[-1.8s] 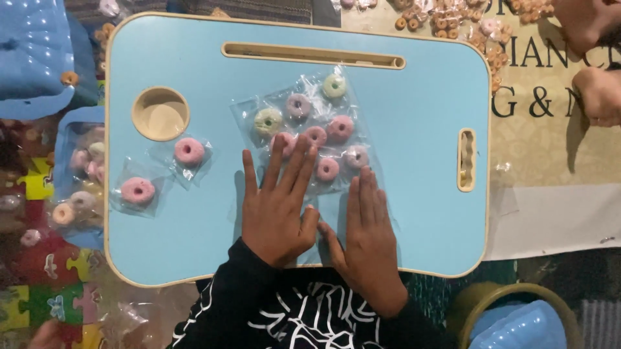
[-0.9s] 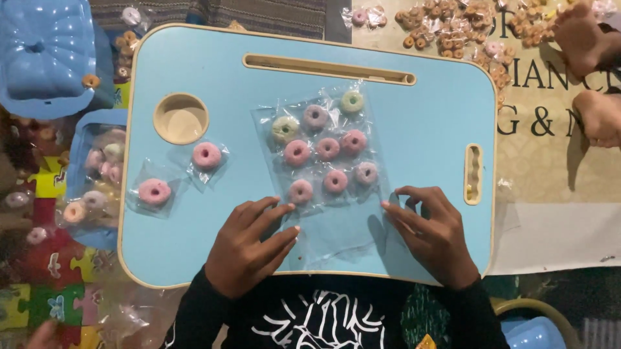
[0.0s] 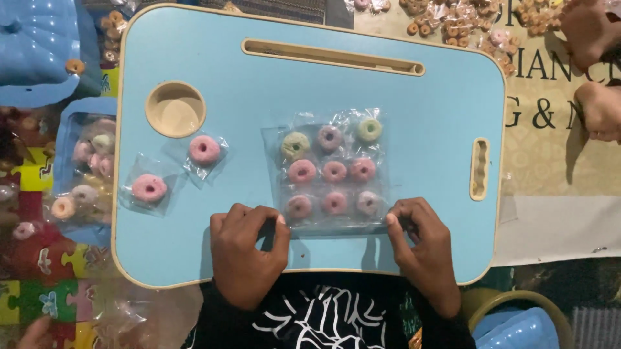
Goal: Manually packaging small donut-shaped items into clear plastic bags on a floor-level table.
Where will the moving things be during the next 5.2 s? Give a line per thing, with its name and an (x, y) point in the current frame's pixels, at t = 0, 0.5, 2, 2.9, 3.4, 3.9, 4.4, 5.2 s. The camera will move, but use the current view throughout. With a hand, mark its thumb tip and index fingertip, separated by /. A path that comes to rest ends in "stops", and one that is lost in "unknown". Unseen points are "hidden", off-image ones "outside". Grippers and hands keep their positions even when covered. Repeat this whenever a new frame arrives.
clear bag filled with nine pastel donuts: (333, 173) (332, 171) (616, 254) outside (498, 213) hidden hidden hidden
large clear plastic bag: hidden hidden hidden hidden hidden hidden (156, 305) outside
left hand: (282, 225)/(280, 221) (284, 210)/(277, 226) (361, 226)/(355, 180) (361, 228)/(355, 181) (361, 233)/(355, 194) (61, 268)/(78, 251) (91, 276)/(81, 276) outside
right hand: (387, 221)/(389, 221) (387, 215)/(395, 225) (608, 280)/(618, 262) (590, 263)/outside (516, 229)/(553, 244) (443, 171)/(483, 124) (385, 170)/(399, 133) (387, 176)/(403, 136)

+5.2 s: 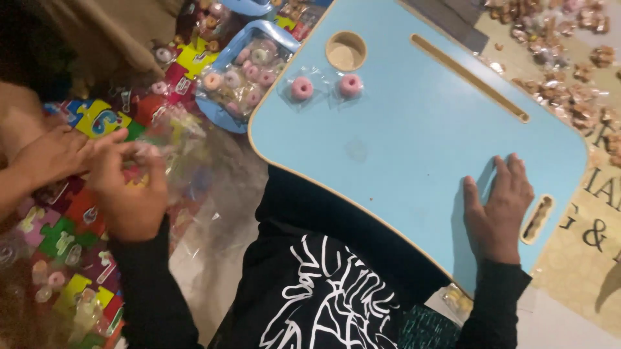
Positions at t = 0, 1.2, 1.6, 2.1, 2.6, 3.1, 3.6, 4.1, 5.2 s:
large clear plastic bag: (189, 174) (438, 178) (442, 166) (441, 156) stops
wrapped light pink donut: (350, 85) (350, 85) (350, 85) (350, 85) (350, 85) (350, 85) (350, 85) (350, 85) (476, 135)
left hand: (153, 154)/(146, 152) (381, 143)/(375, 99) (453, 141)/(487, 121) (436, 141)/(451, 103) (444, 133)/(461, 94) (472, 115)/(470, 149) (401, 34)/outside (333, 107)/(303, 52) (458, 146)/(471, 126)
right hand: (467, 183)/(496, 158) (469, 186)/(481, 171) (477, 142)/(513, 117) (460, 143)/(493, 119) (458, 145)/(499, 117) (473, 142)/(498, 119) (478, 145)/(501, 122) (482, 145)/(509, 120) (474, 141)/(487, 124)

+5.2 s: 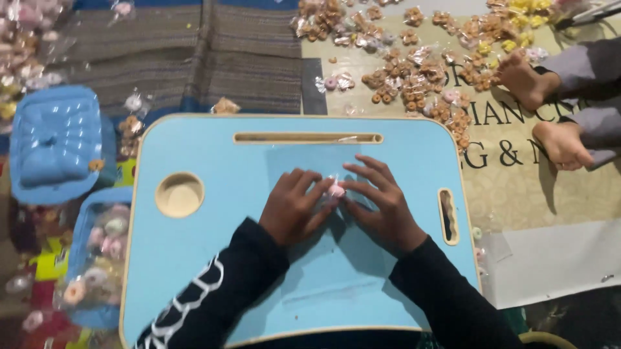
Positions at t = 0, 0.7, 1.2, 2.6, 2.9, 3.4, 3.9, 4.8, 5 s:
large clear plastic bag: (323, 225) (323, 225) (323, 225) (317, 218) (319, 218) (318, 219) (314, 218) (300, 217) (307, 217)
wrapped light pink donut: (336, 190) (346, 176) (352, 169) (393, 190) (338, 300) (342, 267) (346, 238) (335, 223) (327, 192)
left hand: (332, 201)/(330, 178) (326, 196)/(321, 165) (321, 194)/(317, 169) (330, 255)/(322, 249) (330, 248)/(325, 244) (334, 244)/(336, 233) (338, 248)/(339, 241) (343, 262)/(343, 257) (346, 262)/(350, 256)
right hand: (339, 195)/(336, 180) (345, 192)/(347, 177) (349, 185)/(352, 173) (397, 204)/(390, 196) (351, 312)/(337, 299) (351, 281)/(349, 281) (337, 288)/(336, 273) (338, 287)/(346, 267) (327, 290)/(341, 243)

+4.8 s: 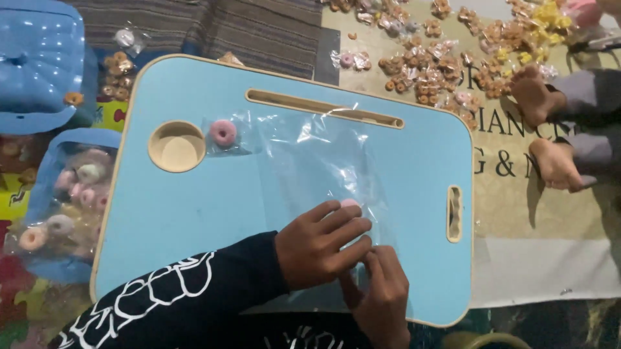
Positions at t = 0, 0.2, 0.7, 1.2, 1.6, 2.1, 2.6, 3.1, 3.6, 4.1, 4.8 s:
large clear plastic bag: (320, 194) (325, 195) (340, 203) (337, 215) (349, 218) (348, 209) (350, 216) stops
wrapped light pink donut: (349, 206) (350, 172) (355, 172) (356, 159) (363, 148) (375, 149) (372, 157) (384, 145) stops
left hand: (361, 247)/(363, 241) (361, 248)/(368, 241) (372, 260)/(379, 256) (375, 254)/(366, 244) (316, 188)/(311, 162) (311, 190)/(306, 159) (313, 192)/(310, 160) (310, 190)/(305, 158) (304, 194)/(306, 155) (307, 183)/(301, 153) (366, 190)/(382, 154)
right hand: (342, 272)/(355, 252) (330, 274)/(354, 228) (329, 233)/(338, 195) (331, 196)/(342, 163) (336, 195)/(360, 161) (336, 195)/(351, 157) (328, 195)/(353, 163) (335, 194)/(356, 160) (336, 200)/(358, 170) (338, 198)/(358, 171) (328, 268)/(351, 220)

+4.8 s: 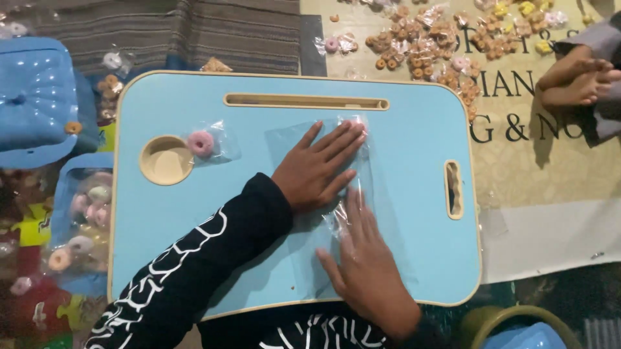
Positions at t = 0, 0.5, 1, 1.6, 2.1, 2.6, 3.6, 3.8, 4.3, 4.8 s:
large clear plastic bag: (335, 208) (335, 208) (335, 208) (327, 199) (323, 194) (319, 193) (312, 188) (303, 187) (310, 193) (325, 206)
wrapped light pink donut: (355, 129) (355, 129) (355, 129) (355, 129) (355, 129) (355, 129) (316, 127) (302, 121) (300, 116) (324, 130)
wrapped pink donut: (201, 143) (238, 168) (292, 203) (400, 173) (358, 291) (342, 209) (307, 173) (294, 170) (290, 162) (299, 174)
left hand: (349, 175)/(362, 135) (238, 153)/(242, 110) (288, 190)/(305, 160) (349, 266)/(328, 239) (340, 239)/(331, 237) (343, 248)/(336, 246) (344, 277)/(343, 242) (340, 258)/(341, 251) (277, 154)/(267, 128) (297, 176)/(307, 137)
right hand: (320, 256)/(339, 207) (416, 214)/(394, 196) (379, 242)/(358, 206) (408, 186)/(405, 168) (370, 310)/(360, 297) (363, 281)/(361, 253) (314, 238)/(307, 189) (310, 230)/(295, 188) (297, 224)/(308, 168) (300, 219)/(304, 166)

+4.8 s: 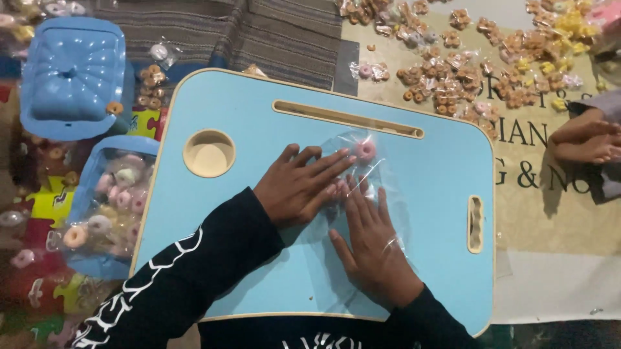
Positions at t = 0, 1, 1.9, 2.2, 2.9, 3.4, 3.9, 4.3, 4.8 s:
large clear plastic bag: (354, 223) (366, 214) (359, 211) (351, 214) (352, 245) (366, 254) (368, 246) (369, 244) (372, 239)
wrapped light pink donut: (366, 150) (374, 148) (371, 149) (367, 152) (364, 185) (365, 184) (378, 177) (377, 172) (374, 179)
wrapped pink donut: (337, 189) (345, 176) (342, 171) (333, 166) (327, 216) (325, 218) (335, 213) (335, 213) (337, 200)
left hand: (333, 190)/(348, 155) (321, 193)/(331, 148) (386, 305)/(392, 256) (382, 271)/(385, 256) outside/(402, 341) (340, 231)/(335, 215) (305, 200)/(301, 189) (303, 198)/(301, 187) (304, 196)/(302, 184)
right hand: (330, 232)/(342, 182) (333, 229)/(370, 168) (335, 229)/(341, 191) (338, 229)/(345, 186) (329, 235)/(338, 208) (340, 243)/(347, 202) (343, 237)/(364, 202) (344, 242)/(358, 196) (334, 249)/(337, 206)

